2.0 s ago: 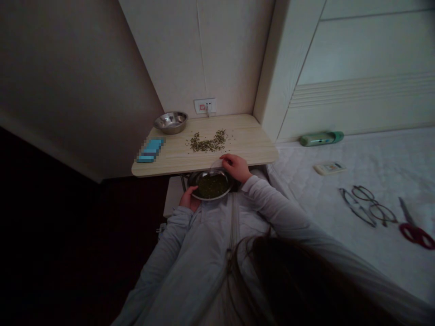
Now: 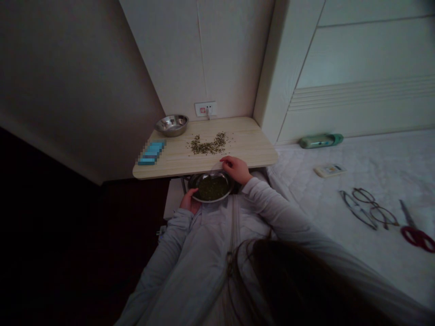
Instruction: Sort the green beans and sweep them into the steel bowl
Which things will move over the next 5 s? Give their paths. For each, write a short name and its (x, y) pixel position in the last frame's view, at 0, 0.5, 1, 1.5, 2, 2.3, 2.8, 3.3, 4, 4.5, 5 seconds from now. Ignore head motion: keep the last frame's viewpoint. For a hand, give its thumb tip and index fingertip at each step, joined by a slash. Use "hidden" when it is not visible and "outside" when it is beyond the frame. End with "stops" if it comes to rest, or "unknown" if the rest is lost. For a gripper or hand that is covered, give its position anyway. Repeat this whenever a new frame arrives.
clear plastic scraper: (217, 168) (217, 168) (217, 167) (217, 167) (217, 167) (218, 165) (230, 152) (239, 148) (236, 151) stops
right hand: (225, 165)/(221, 162) (225, 165)/(221, 162) (225, 165)/(221, 162) (225, 165)/(221, 162) (225, 165)/(221, 162) (226, 164)/(222, 160) (236, 151)/(236, 145) (246, 144)/(245, 140) (244, 147)/(241, 144) stops

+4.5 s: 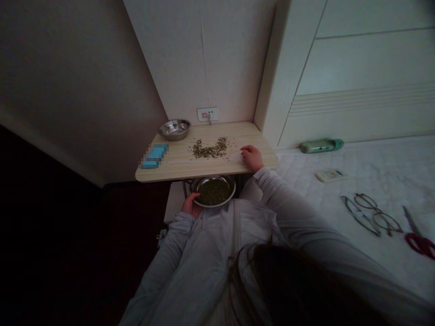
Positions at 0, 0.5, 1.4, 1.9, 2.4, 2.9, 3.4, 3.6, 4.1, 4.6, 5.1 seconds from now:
steel bowl of green beans: (214, 191) (214, 191) (215, 191) (226, 193) (225, 192) (224, 192) (225, 193) (226, 193) (234, 193) (222, 193) (223, 194)
clear plastic scraper: (236, 157) (235, 157) (234, 157) (236, 156) (235, 156) (235, 159) (236, 160) (239, 160) (241, 167) (221, 166) (214, 164)
left hand: (200, 195)/(204, 188) (201, 195)/(205, 188) (201, 195)/(205, 188) (211, 193)/(215, 186) (210, 193)/(215, 188) (209, 194)/(214, 189) (210, 194)/(215, 188) (211, 194)/(216, 189) (218, 191)/(225, 186) (208, 195)/(213, 187) (208, 194)/(213, 187)
right hand: (244, 152)/(241, 150) (244, 153)/(240, 151) (243, 153)/(240, 152) (244, 153)/(241, 151) (244, 153)/(241, 151) (243, 153)/(239, 152) (244, 153)/(240, 152) (248, 155)/(245, 153) (248, 164)/(245, 161) (229, 165)/(224, 162) (222, 163)/(217, 161)

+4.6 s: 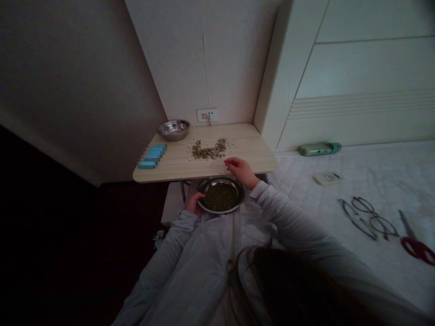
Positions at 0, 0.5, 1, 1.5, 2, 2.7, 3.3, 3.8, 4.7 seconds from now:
clear plastic scraper: (220, 168) (213, 165) (228, 164) (238, 160) (249, 152) (247, 156) (242, 157) (237, 159) (242, 150)
right hand: (228, 166)/(224, 163) (221, 165)/(216, 162) (236, 163)/(232, 161) (246, 160)/(243, 159) (255, 152)/(254, 148) (253, 156)/(252, 154) (249, 157)/(246, 154) (245, 159)/(242, 156) (250, 152)/(248, 148)

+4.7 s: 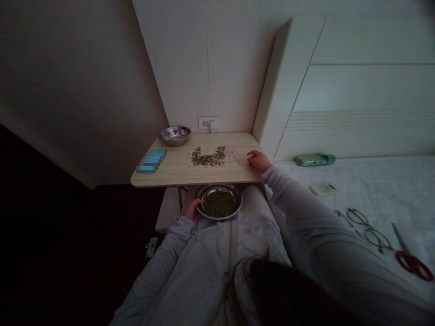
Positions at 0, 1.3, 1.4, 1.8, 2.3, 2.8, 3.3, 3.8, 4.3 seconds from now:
steel bowl of green beans: (219, 202) (219, 202) (219, 202) (220, 202) (219, 202) (235, 202) (233, 202) (224, 202) (224, 200)
clear plastic scraper: (241, 158) (235, 156) (236, 157) (235, 163) (233, 170) (254, 168) (246, 170) (235, 163) (232, 166)
left hand: (204, 202)/(209, 198) (205, 202)/(210, 197) (205, 202)/(210, 197) (205, 202)/(210, 197) (204, 202)/(210, 197) (220, 201)/(227, 196) (219, 201)/(226, 196) (211, 201)/(218, 196) (211, 199)/(217, 193)
right hand: (249, 160)/(247, 157) (244, 157)/(240, 153) (244, 157)/(240, 154) (245, 162)/(240, 159) (243, 169)/(238, 167) (263, 167)/(260, 164) (254, 168)/(251, 165) (244, 162)/(241, 160) (241, 164)/(238, 162)

